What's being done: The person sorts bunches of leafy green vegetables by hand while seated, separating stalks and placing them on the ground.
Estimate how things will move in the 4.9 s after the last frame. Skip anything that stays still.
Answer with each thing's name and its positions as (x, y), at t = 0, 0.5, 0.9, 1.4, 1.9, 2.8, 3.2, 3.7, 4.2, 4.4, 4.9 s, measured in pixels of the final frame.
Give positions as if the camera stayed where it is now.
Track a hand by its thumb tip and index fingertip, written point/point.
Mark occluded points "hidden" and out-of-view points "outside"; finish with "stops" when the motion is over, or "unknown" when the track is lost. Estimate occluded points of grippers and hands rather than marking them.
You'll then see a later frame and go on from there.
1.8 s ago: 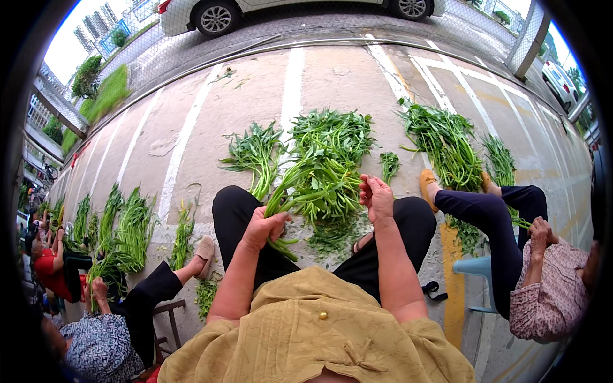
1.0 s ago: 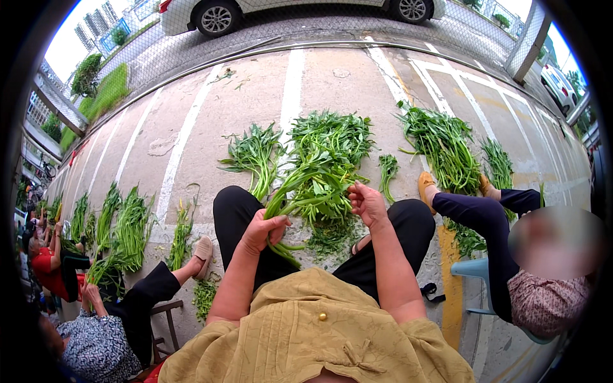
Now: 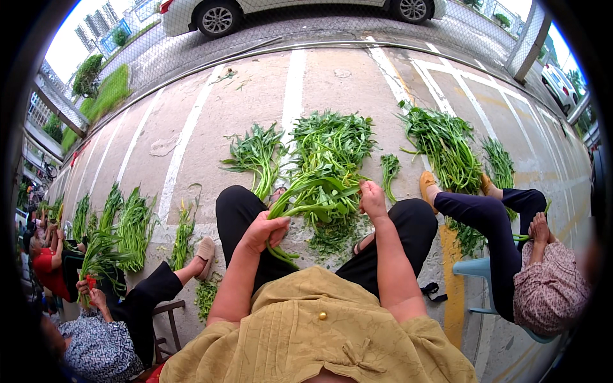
left hand: (286, 217)/(286, 224) (283, 213)/(285, 220) (286, 217)/(287, 222) (289, 219)/(292, 218) (298, 220)/(294, 229) (289, 217)/(290, 223) unknown
right hand: (362, 179)/(360, 191) (372, 179)/(371, 188) (362, 183)/(358, 190) (358, 189)/(360, 193) (362, 189)/(362, 192) (357, 188)/(353, 196) (351, 191)/(350, 197) (356, 187)/(355, 194) (359, 199)/(366, 205) (353, 204)/(358, 191) outside/(299, 381)

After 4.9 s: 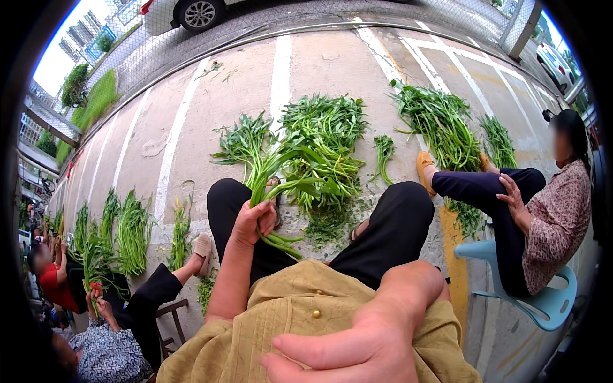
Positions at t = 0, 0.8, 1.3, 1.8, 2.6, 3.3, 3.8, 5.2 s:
bunch of leafy green stalks: (278, 175) (286, 175) (291, 181) (288, 177) (287, 173) (292, 177) (294, 181) (295, 182)
left hand: (267, 201)/(271, 211) (266, 204)/(270, 218) (272, 209)/(278, 215) (271, 201)/(274, 213) (269, 196)/(274, 208) (273, 203)/(276, 215) (278, 206)/(277, 218) (280, 205)/(279, 216)
right hand: outside (343, 174)/(338, 174) (344, 167)/(343, 171) (354, 164)/(353, 163) (364, 162)/(363, 164) (349, 165)/(346, 169) (347, 169)/(348, 175) (357, 161)/(357, 174)

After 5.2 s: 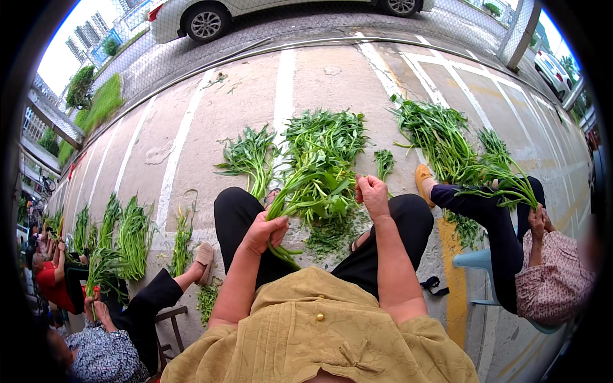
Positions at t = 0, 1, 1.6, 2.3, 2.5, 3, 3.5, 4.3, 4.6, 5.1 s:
bunch of leafy green stalks: (300, 193) (303, 189) (311, 190) (310, 191) (309, 190) (309, 189) (316, 185) (309, 190) stops
left hand: (285, 214)/(283, 225) (307, 208)/(310, 199) (288, 195)/(290, 177) (284, 205)/(290, 197) (284, 203)/(286, 198) (286, 187)/(292, 188) (274, 177)/(278, 177) (286, 206)/(295, 196) (283, 206)/(288, 197) (279, 183)/(282, 183)
right hand: (358, 175)/(358, 187) (296, 231)/(292, 216) (297, 232)/(297, 215) (303, 232)/(303, 216) (302, 231)/(304, 218) (305, 222)/(303, 209) (310, 217)/(311, 208) (305, 227)/(306, 214) stops

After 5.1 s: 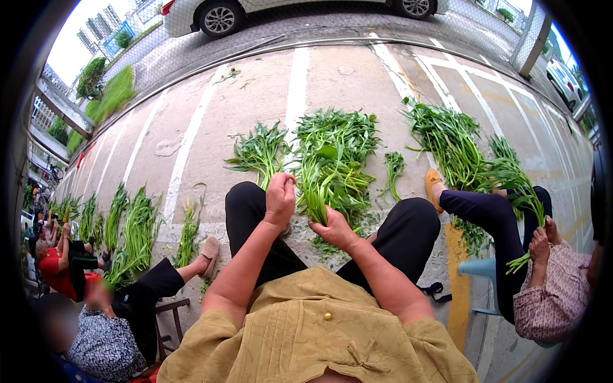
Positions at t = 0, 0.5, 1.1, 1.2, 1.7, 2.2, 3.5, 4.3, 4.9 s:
bunch of leafy green stalks: (317, 190) (324, 186) (307, 186) (304, 187) (311, 191) stops
left hand: (289, 180)/(293, 180) (313, 205)/(312, 202) (314, 212)/(320, 207) (311, 211)/(318, 206) (313, 218)/(320, 213) (316, 217)/(319, 219) (313, 216)/(313, 219) (319, 223)/(317, 225) (314, 217)/(314, 220)
right hand: (311, 223)/(313, 211) (314, 218)/(316, 205) (308, 236)/(307, 229) (313, 230)/(311, 225) (342, 190)/(339, 188) (340, 194)/(340, 196) (348, 192)/(351, 198) (339, 202)/(340, 201) (356, 185)/(357, 195)

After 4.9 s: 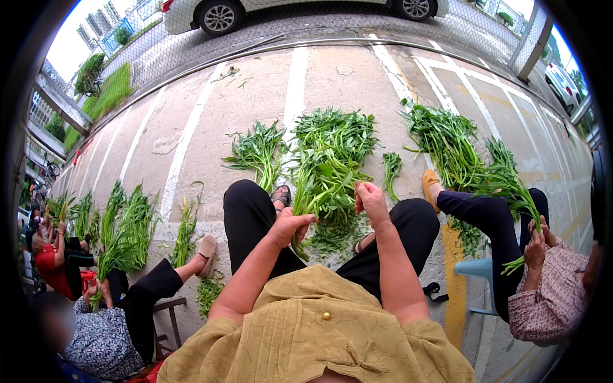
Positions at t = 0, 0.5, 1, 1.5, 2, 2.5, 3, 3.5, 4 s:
right hand: (355, 184)/(356, 194) (337, 200)/(335, 197) (338, 202)/(339, 201) (361, 190)/(358, 185) (332, 201)/(331, 202) (337, 199)/(340, 200) (343, 200)/(344, 197) (335, 203)/(336, 201) (355, 189)/(355, 186)

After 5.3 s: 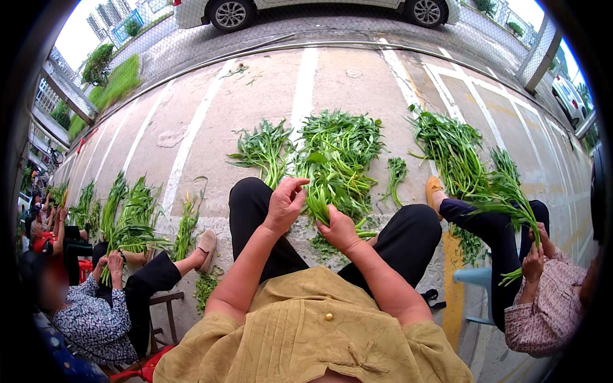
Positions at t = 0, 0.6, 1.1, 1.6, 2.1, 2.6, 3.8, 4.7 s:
left hand: (304, 192)/(306, 185) (312, 187)/(313, 185) (301, 188)/(303, 186) (309, 181)/(306, 182) (315, 185)/(310, 182) (309, 182)/(305, 189) (308, 187)/(310, 186) (308, 200)/(311, 198)
right hand: (318, 222)/(326, 213) (318, 229)/(322, 220) (319, 229)/(322, 220) (324, 222)/(331, 211) (322, 226)/(326, 217) (322, 227)/(325, 217) (322, 226)/(326, 217) (328, 213)/(337, 205)

